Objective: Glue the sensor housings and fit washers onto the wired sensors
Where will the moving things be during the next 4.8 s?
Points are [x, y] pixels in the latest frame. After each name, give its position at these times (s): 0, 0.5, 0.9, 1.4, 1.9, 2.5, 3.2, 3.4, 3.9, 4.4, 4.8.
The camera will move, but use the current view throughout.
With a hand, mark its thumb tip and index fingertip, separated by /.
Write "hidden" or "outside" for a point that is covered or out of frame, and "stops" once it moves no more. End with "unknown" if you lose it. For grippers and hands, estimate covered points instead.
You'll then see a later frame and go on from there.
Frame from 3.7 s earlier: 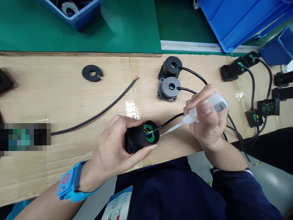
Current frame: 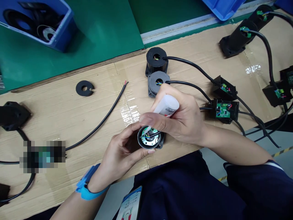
white glue bottle: [165, 109] [202, 58] outside [115, 22] stops
black wired sensor housing: [150, 137] [146, 130] [146, 130] [146, 130] [152, 134] [150, 138] [153, 134] [153, 134] [151, 136] stops
black slotted washer: [85, 89] [85, 89] [82, 86] [88, 97] [139, 122] [151, 140] [154, 134] [155, 135] [151, 137] stops
left hand: [155, 150]/[150, 123] [92, 113]/[82, 90] [78, 89]/[86, 90] [80, 113]/[84, 108] [141, 133]/[141, 128] [154, 158]/[145, 136] [147, 151]/[157, 132] [147, 152]/[158, 132] [164, 158]/[152, 130] [157, 151]/[153, 131] [145, 141]/[144, 119]
right hand: [134, 120]/[162, 119] [204, 25]/[192, 58] outside [104, 1]/outside [167, 124]/[170, 125] [169, 127]/[173, 127] [164, 161]/[168, 145] [153, 159]/[161, 150] [155, 160]/[160, 151] [155, 157]/[158, 150] [156, 159]/[158, 150]

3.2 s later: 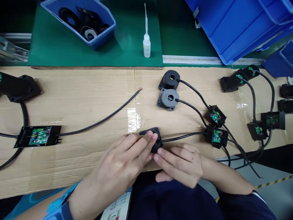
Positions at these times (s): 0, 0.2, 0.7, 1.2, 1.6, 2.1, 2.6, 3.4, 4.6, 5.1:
black wired sensor housing: [152, 140] [153, 140] [151, 141] [150, 141] [150, 141] [150, 142] [150, 141] [154, 139] [154, 146] [155, 150]
left hand: [149, 153]/[159, 139] [148, 154]/[160, 139] [158, 165]/[155, 136] [153, 157]/[155, 137] [146, 145]/[151, 125] [156, 135]/[161, 121] [158, 135]/[162, 125] [149, 144]/[156, 149] [155, 158]/[161, 144] [161, 164]/[165, 150]
right hand: [158, 167]/[164, 153] [149, 163]/[156, 157] [153, 164]/[156, 157] [153, 160]/[155, 155] [154, 162]/[155, 156] [149, 165]/[157, 159] [148, 181]/[161, 174] [149, 180]/[158, 165] unknown

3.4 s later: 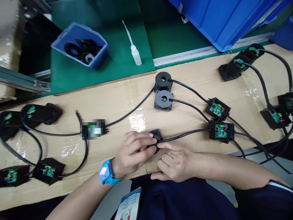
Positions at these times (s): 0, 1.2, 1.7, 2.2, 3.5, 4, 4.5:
black wired sensor housing: [155, 140] [155, 150] [160, 160] [156, 157] hidden hidden [156, 152]
black slotted washer: [154, 142] hidden hidden hidden hidden hidden [156, 148]
left hand: [148, 146]/[156, 149] [158, 158]/[162, 144] [163, 163]/[164, 150] [158, 158]/[162, 150] unknown

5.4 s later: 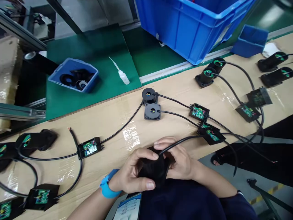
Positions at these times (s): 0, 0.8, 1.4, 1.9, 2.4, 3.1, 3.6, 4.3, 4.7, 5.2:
black wired sensor housing: [153, 167] [151, 161] [149, 149] [150, 129] [158, 109] [169, 91] stops
black slotted washer: [154, 155] [150, 152] [147, 150] [149, 128] [159, 106] [166, 91] stops
black wired sensor housing: [8, 153] [8, 153] [8, 153] [8, 153] [8, 153] [8, 153] [8, 153] [8, 153] [19, 152] [49, 157]
black wired sensor housing: [38, 141] [38, 141] [38, 141] [38, 141] [38, 141] [38, 141] [38, 141] [38, 141] [32, 138] [59, 137]
grey-capped wired sensor housing: [152, 111] [152, 111] [152, 111] [153, 112] [166, 95] [177, 81] stops
black-capped wired sensor housing: [149, 97] [149, 97] [149, 97] [149, 97] [168, 82] [177, 71] stops
left hand: [152, 188]/[155, 159] [153, 181]/[147, 140] [154, 158]/[146, 131] [153, 142]/[144, 100] [161, 120]/[162, 87] [109, 126]/[103, 99] [61, 198]/[65, 190] outside [1, 141]/[11, 135] [39, 139]/[58, 130]
right hand: [154, 179]/[155, 149] [160, 192]/[157, 140] [166, 154]/[159, 145] [200, 146]/[208, 116] [211, 129]/[210, 113] [195, 128]/[205, 114] [104, 143]/[107, 139] [92, 190]/[88, 180] [92, 192]/[96, 188] [135, 189]/[135, 161]

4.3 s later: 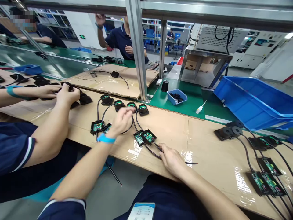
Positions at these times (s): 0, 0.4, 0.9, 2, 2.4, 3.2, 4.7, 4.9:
white glue bottle: [200, 109] [200, 109] [200, 109] [200, 109] [200, 109] [200, 109] [206, 112] [215, 118]
black wired sensor housing: [132, 108] [137, 111] [149, 122] [161, 136] [170, 134] [190, 142] stops
black wired sensor housing: [143, 110] [146, 109] [159, 116] [179, 125] [178, 126] [194, 132] stops
left hand: [134, 112]/[137, 111] [143, 104]/[142, 104] [157, 112]/[157, 113] [159, 145]/[168, 121] [169, 142]/[177, 122] [193, 151]/[190, 129] [179, 103]/[179, 100] [180, 104]/[180, 102]
right hand: [160, 153]/[157, 147] [170, 152]/[168, 153] [217, 161]/[206, 153] [212, 176]/[221, 160] [202, 171]/[212, 154] [229, 167]/[233, 169] [203, 112]/[203, 112] [211, 120]/[211, 121]

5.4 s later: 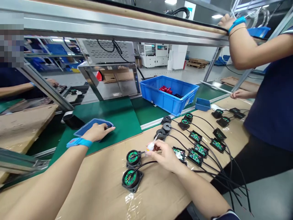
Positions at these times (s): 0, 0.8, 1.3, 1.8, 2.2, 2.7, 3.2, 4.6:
white glue bottle: [151, 147] [152, 154] [161, 165] [164, 167] [181, 180] [174, 194] [162, 203] [162, 199]
black wired sensor housing: [132, 179] [132, 179] [130, 197] outside outside outside outside outside
left hand: [116, 127]/[111, 129] [116, 185]/[107, 177] [134, 200]/[128, 186] outside outside/[145, 210] outside outside outside
right hand: [146, 152]/[147, 149] [149, 158]/[149, 153] [162, 157]/[157, 165] [165, 160]/[160, 162] [181, 177]/[181, 176] [169, 194]/[173, 194] [151, 217]/[163, 208] [147, 216]/[160, 206]

